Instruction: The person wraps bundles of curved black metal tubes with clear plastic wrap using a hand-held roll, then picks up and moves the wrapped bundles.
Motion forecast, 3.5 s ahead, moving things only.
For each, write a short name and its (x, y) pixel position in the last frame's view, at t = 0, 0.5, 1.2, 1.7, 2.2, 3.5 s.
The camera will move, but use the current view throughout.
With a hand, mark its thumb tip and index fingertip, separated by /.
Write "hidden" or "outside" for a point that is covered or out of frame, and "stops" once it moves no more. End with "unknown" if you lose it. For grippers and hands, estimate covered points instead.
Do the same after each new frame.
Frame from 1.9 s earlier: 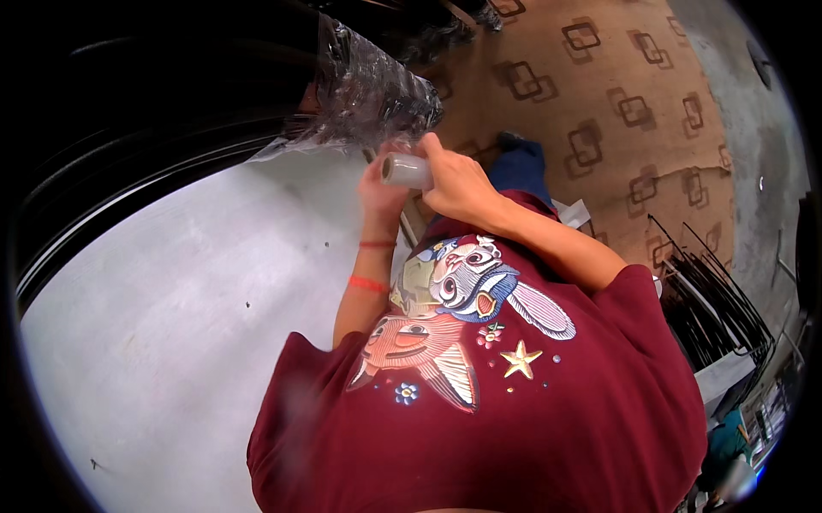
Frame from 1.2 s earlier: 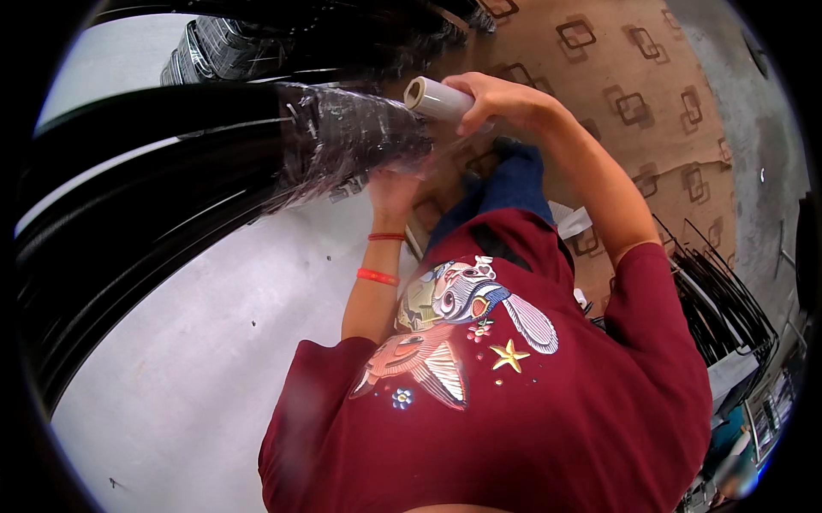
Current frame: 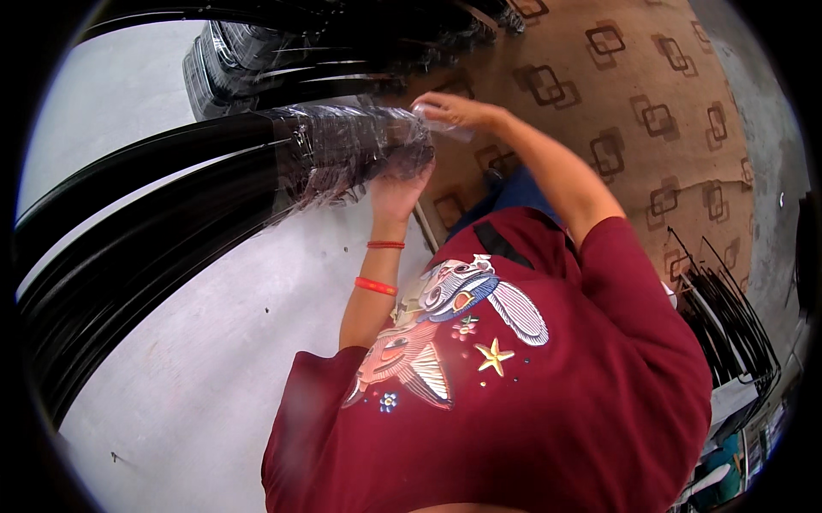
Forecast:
small roll of clear plastic wrap: (443, 123) (435, 13) (443, 131) (445, 177) (415, 187) (352, 158)
bundle of curved black metal tubes: (272, 167) (287, 152) (280, 175) (298, 154) (312, 140) (321, 34)
left hand: (378, 152)/(401, 135) (396, 145)/(414, 125) (394, 152)/(413, 134) (411, 158)/(444, 152) (390, 184)/(409, 164) (336, 178)/(349, 157)
right hand: (422, 117)/(413, 107) (448, 34)/(419, 4) (425, 134)/(420, 117) (422, 149)/(433, 154) (429, 110)/(407, 121) (397, 48)/(382, 50)

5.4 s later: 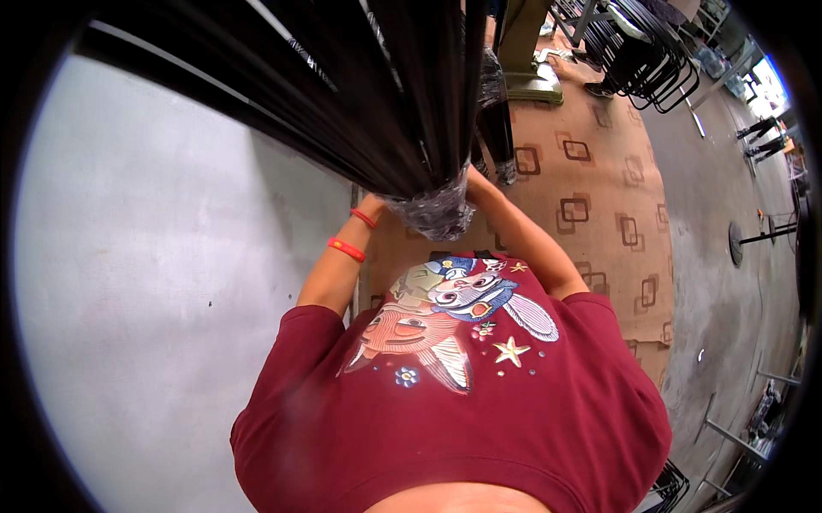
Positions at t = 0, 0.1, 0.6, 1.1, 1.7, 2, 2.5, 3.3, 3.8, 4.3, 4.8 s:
small roll of clear plastic wrap: hidden hidden (452, 150) (516, 209) (502, 243) (501, 273) (483, 243) (495, 203) (567, 203) (571, 210) (589, 149)
bundle of curved black metal tubes: (405, 147) (400, 151) (393, 178) (424, 165) (434, 161) (428, 154) (425, 162) (387, 179) (428, 168) stops
left hand: (405, 160)/(417, 145) (402, 157)/(415, 144) (410, 164)/(425, 154) (463, 237)/(452, 208) (472, 217)/(465, 200) (467, 213)/(454, 189) (451, 219)/(451, 205) (418, 238)/(413, 220) (467, 269)/(469, 262) (556, 193)/(552, 197) (569, 111)/(566, 114)
right hand: (429, 163)/(428, 151) (427, 162)/(429, 145) (448, 169)/(448, 149) (504, 223)/(504, 205) (491, 264)/(494, 232) (497, 302)/(484, 274) (472, 250)/(470, 230) (518, 195)/(493, 188) (596, 197)/(575, 181) (590, 202)/(569, 158) (613, 125)/(576, 117)

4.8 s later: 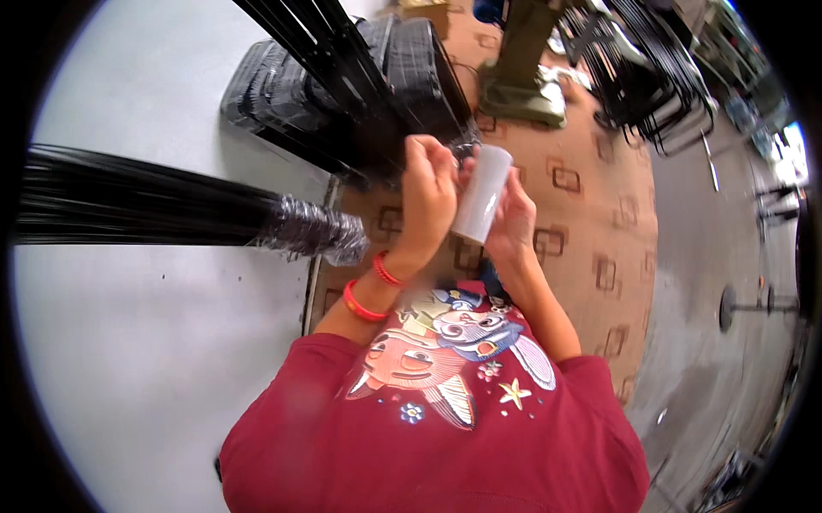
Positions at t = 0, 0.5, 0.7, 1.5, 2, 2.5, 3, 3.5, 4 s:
small roll of clear plastic wrap: (482, 194) (493, 158) (481, 140) (331, 39) (328, 43) (320, 27) (327, 34) (365, 15) (364, 31)
left hand: (446, 147)/(444, 151) (443, 97)/(443, 106) (405, 90)/(409, 98) (288, 58)/(299, 56) (281, 70)/(291, 72) (262, 120)/(264, 116) (285, 84)/(276, 84) (303, 79)/(304, 85) (317, 70)/(311, 72)
right hand: (518, 166)/(480, 152) (506, 130)/(484, 136) (482, 116)/(466, 123) (326, 34)/(312, 37) (331, 36)/(307, 50) (327, 24)/(297, 30) (328, 44)/(318, 33) (382, 12)/(349, 14) (374, 48)/(354, 16)

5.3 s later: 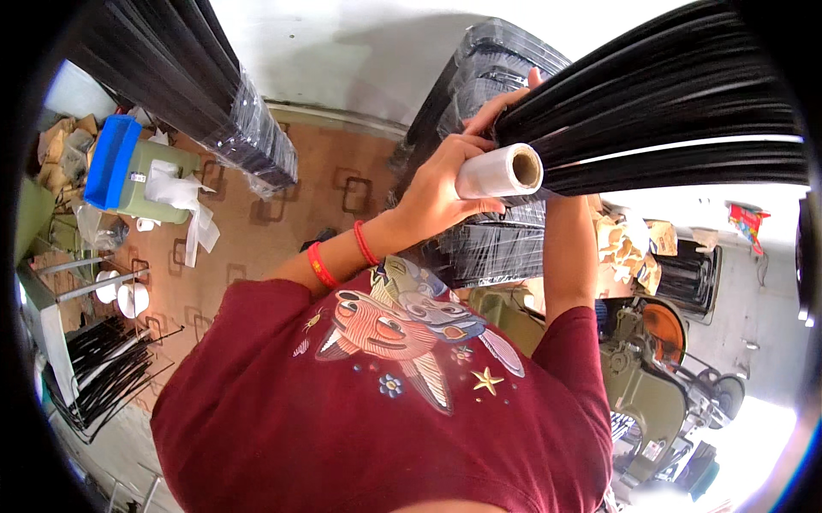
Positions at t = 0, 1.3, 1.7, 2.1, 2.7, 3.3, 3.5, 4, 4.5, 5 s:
small roll of clear plastic wrap: (498, 172) (465, 104) (479, 85) (518, 120) (565, 172) (548, 217) (498, 240) (407, 204) (415, 89) (472, 148)
bundle of curved black metal tubes: (559, 139) (514, 154) (508, 162) (517, 155) (532, 166) (538, 179) (534, 192) (534, 192) (462, 145) (490, 153)
left hand: (501, 207)/(486, 161) (473, 132)/(448, 107) (481, 103)/(465, 87) (504, 107)/(519, 100) (562, 142)/(543, 74) (538, 125)/(529, 80) (458, 203)/(453, 162) (426, 233)/(429, 198) (408, 92)/(405, 90) (485, 137)/(496, 140)
right hand: (535, 76)/(481, 127) (507, 103)/(489, 90) (526, 131)/(501, 107) (518, 123)/(499, 105) (542, 175)/(546, 159) (530, 226)/(556, 207) (490, 260)/(519, 231) (497, 249)/(496, 231) (472, 134)/(465, 118) (494, 121)/(487, 114)

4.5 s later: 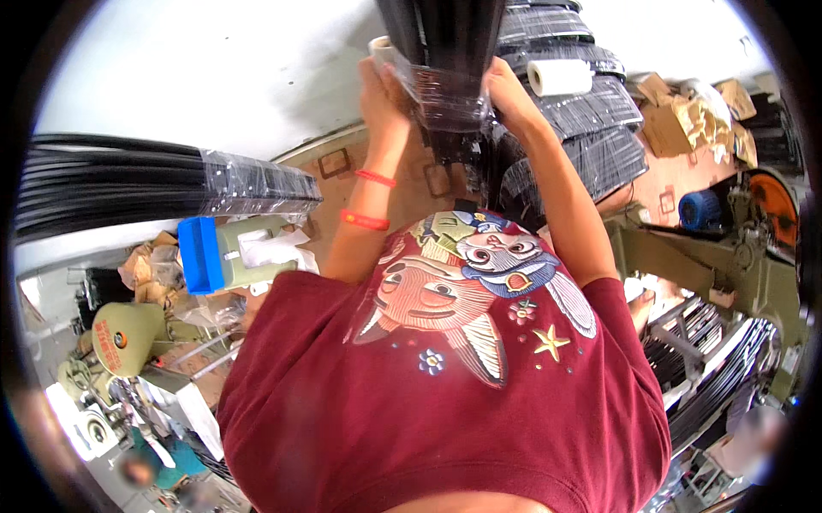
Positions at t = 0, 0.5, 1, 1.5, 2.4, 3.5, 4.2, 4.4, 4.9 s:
small roll of clear plastic wrap: (389, 62) (473, 81) (557, 116) (541, 172) (408, 83) hidden hidden (544, 83) (507, 164)
bundle of curved black metal tubes: (447, 83) (497, 77) (485, 94) (482, 94) (470, 96) (493, 76) (493, 76) (483, 75) (481, 79)
left hand: (383, 68)/(384, 68) (480, 65)/(496, 63) (437, 60)/(473, 59) (495, 196)/(508, 173) (397, 90)/(392, 88) (470, 82)/(483, 76) (475, 80)/(487, 76) (469, 73)/(477, 67) (502, 187)/(502, 154)
right hand: (459, 69)/(448, 59) (487, 47)/(481, 44) (547, 139)/(542, 104) (539, 192)/(548, 149) (484, 69)/(477, 85) (486, 35)/(488, 48) (479, 56)/(489, 41) (539, 89)/(537, 68) (508, 180)/(515, 143)

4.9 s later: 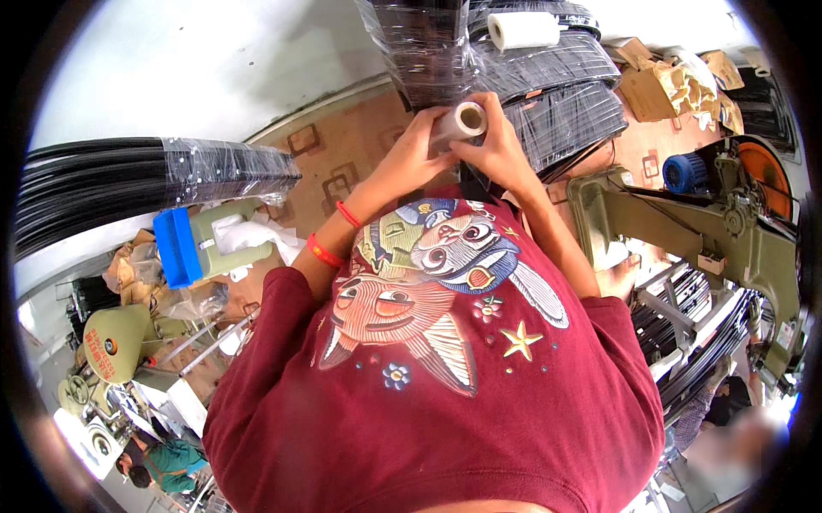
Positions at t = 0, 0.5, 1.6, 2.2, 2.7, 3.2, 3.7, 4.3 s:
small roll of clear plastic wrap: (459, 124) (352, 122) hidden (507, 128) (453, 137) (395, 138) (347, 99) hidden
bundle of curved black metal tubes: (421, 38) (426, 49) (485, 44) (467, 61) (412, 52) (397, 59) (396, 64) (434, 57)
left hand: (456, 150)/(453, 114) (366, 141)/(361, 135) (436, 55)/(447, 56) (447, 125)/(421, 75) (410, 112)/(386, 80) (408, 158)/(397, 126) (353, 106)/(360, 107) (403, 70)/(411, 52)
right hand: (461, 141)/(466, 101) (435, 39)/(417, 47) (473, 42)/(461, 36) (507, 150)/(510, 111) (443, 140)/(451, 116) (405, 160)/(413, 123) (425, 55)/(426, 45) (422, 52)/(430, 45)

